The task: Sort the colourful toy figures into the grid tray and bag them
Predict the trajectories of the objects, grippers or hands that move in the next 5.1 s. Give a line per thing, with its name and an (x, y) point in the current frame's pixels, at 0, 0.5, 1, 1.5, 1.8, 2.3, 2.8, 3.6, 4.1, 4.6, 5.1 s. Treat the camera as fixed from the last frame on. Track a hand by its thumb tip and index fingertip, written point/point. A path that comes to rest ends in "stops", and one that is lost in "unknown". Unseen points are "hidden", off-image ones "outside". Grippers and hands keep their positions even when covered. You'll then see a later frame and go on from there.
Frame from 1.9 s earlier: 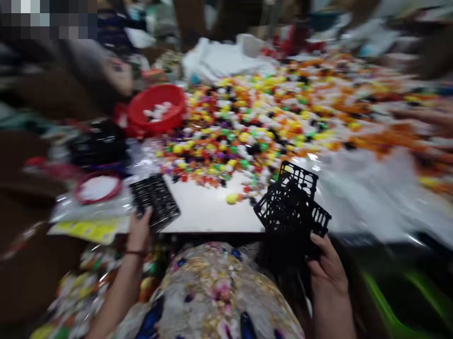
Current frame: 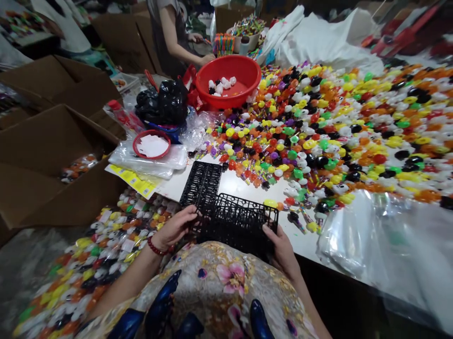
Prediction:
stack of black grid trays: (239, 224) (235, 224) (235, 225) (241, 217) (243, 211) (246, 214) (202, 178) (199, 186) (204, 187) (213, 174) (199, 67)
right hand: (263, 225)/(262, 216) (254, 230)/(261, 211) (285, 219)/(271, 209) (286, 216)/(275, 202) (277, 213)/(280, 195) (281, 216)/(276, 200) (248, 207)/(248, 194) (216, 192)/(216, 184) (210, 192)/(217, 177) (225, 188)/(231, 171) (238, 209)/(240, 196)

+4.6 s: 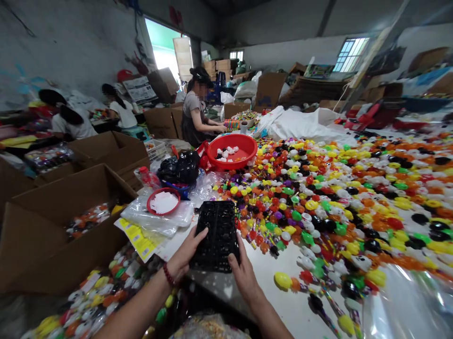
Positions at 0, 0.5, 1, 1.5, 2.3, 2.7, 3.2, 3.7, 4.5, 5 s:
stack of black grid trays: (215, 234) (210, 144) (211, 152) (215, 142) (214, 157) stops
black grid tray: hidden hidden hidden hidden (216, 246) (208, 254) (198, 242) stops
orange toy stick: hidden hidden hidden hidden hidden hidden (249, 264) (283, 304) (325, 322) (299, 314)
black toy stick: hidden hidden hidden hidden hidden hidden (316, 301) (316, 301) (316, 301) (277, 287)
left hand: (210, 226)/(210, 221) (212, 139)/(207, 143) (208, 148)/(201, 145) (209, 136)/(203, 134) (208, 233)/(201, 234) (194, 246)/(195, 248) (182, 236)/(179, 239) (206, 255)/(202, 238) (251, 276)/(249, 279) (263, 237)/(261, 239)
right hand: (227, 254)/(234, 232) (244, 283)/(245, 264) (244, 280)/(244, 262) (243, 281)/(240, 264) (265, 245)/(259, 238) (271, 241)/(266, 237) (252, 271)/(246, 266) (281, 299)/(279, 304) (312, 310)/(311, 304) (279, 294)/(273, 280)

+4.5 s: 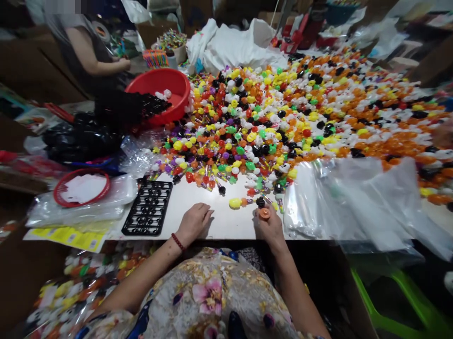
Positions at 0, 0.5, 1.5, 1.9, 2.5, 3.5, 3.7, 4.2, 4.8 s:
orange toy stick: (264, 214) (247, 218) (241, 215) (236, 224) (241, 225) (246, 225) (239, 231) (240, 222) (247, 219)
black toy stick: (260, 202) (230, 210) (225, 205) (221, 210) (225, 217) (230, 220) (227, 222) (217, 209) (214, 201)
yellow toy head: hidden hidden (200, 181) (210, 201) (212, 205) (218, 212) (219, 216) (205, 204) (209, 195)
left hand: (210, 211)/(211, 214) (215, 178)/(215, 180) (201, 181)/(198, 178) (214, 206)/(215, 196) (221, 204)/(219, 205) (225, 212)/(223, 213) (226, 218)/(225, 215) (215, 202)/(212, 203) (196, 185)/(195, 179)
right hand: (256, 212)/(256, 208) (230, 214)/(228, 206) (223, 210)/(222, 202) (222, 217)/(219, 207) (223, 222)/(223, 211) (229, 223)/(230, 223) (228, 227)/(227, 227) (225, 219)/(225, 210) (234, 215)/(236, 210)

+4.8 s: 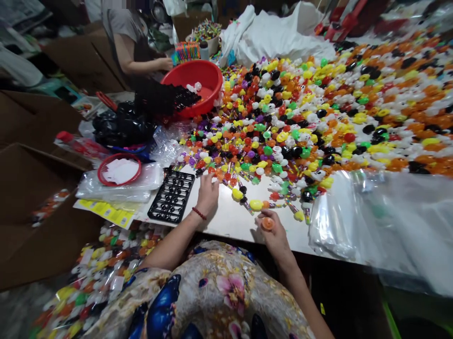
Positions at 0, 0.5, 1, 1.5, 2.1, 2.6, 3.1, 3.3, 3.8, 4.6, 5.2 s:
orange toy stick: (267, 224) (242, 214) (241, 210) (236, 221) (228, 206) (219, 195) hidden hidden hidden hidden hidden
red toy head: hidden (211, 181) (228, 211) (229, 221) (224, 210) (224, 200) hidden hidden hidden hidden hidden
red toy head: hidden hidden hidden hidden hidden hidden (202, 177) (206, 186) (214, 196) (226, 185) hidden
orange toy stick: hidden hidden hidden hidden hidden hidden (220, 185) (222, 183) (221, 197) hidden hidden
black toy stick: hidden hidden hidden hidden hidden hidden (207, 202) (207, 202) (207, 202) (207, 202) (210, 181)
left hand: (219, 181)/(218, 175) (214, 182)/(212, 174) (232, 201)/(230, 207) (236, 209)/(230, 215) (220, 197)/(220, 204) (205, 165)/(204, 162) (200, 172)/(200, 174) (206, 180)/(209, 182) (212, 185)/(213, 195) (201, 165)/(208, 154) (204, 173)/(209, 181)
right hand: (256, 219)/(257, 213) (244, 216)/(238, 212) (245, 213)/(240, 208) (239, 221)/(234, 219) (233, 197)/(229, 190) (229, 182)/(226, 180) (223, 187)/(218, 176) (223, 187)/(219, 177) (225, 197)/(218, 193) (230, 201)/(222, 192) (224, 190)/(218, 183)

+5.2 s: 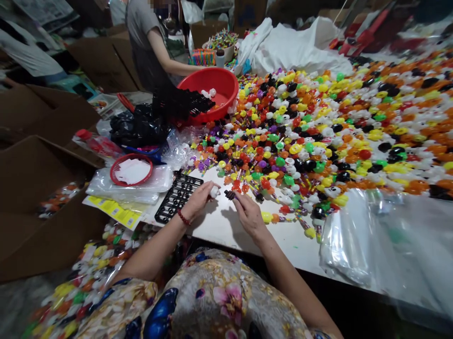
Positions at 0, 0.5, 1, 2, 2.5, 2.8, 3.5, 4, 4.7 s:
black toy stick: (229, 195) (227, 210) (231, 215) (233, 222) (236, 220) (248, 219) (249, 230) (252, 228) (254, 223)
white toy head: (214, 191) (222, 201) (225, 209) (226, 216) (229, 216) (231, 215) (235, 225) (233, 227) (231, 220)
left hand: (215, 181)/(219, 189) (222, 190)/(223, 201) (225, 194)/(224, 205) (231, 202)/(228, 214) (229, 201)/(226, 213) (233, 202)/(233, 211) (241, 213)/(233, 223) (237, 213)/(231, 223) (235, 205)/(231, 217)
right hand: (234, 200)/(228, 192) (231, 212)/(226, 208) (232, 216)/(233, 227) (235, 224)/(235, 228) (237, 222)/(235, 222) (242, 223)/(237, 215) (238, 228)/(235, 230) (240, 226)/(235, 229) (243, 226)/(241, 212)

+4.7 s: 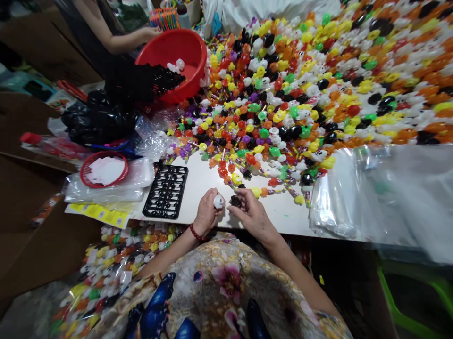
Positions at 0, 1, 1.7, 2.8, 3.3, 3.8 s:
black toy stick: (236, 202) (232, 211) (230, 203) (222, 196) stops
white toy head: (219, 202) hidden (223, 203) (214, 191) (218, 201) (218, 201)
left hand: (219, 187)/(219, 198) (228, 198)/(221, 207) (225, 188)/(226, 200) (216, 189)/(215, 186) (211, 181)/(210, 182) (204, 151)/(203, 140)
right hand: (230, 206)/(228, 193) (233, 213)/(228, 213) (233, 208)/(228, 203) (247, 195)/(241, 184) (233, 175)/(232, 178) (212, 166)/(205, 160)

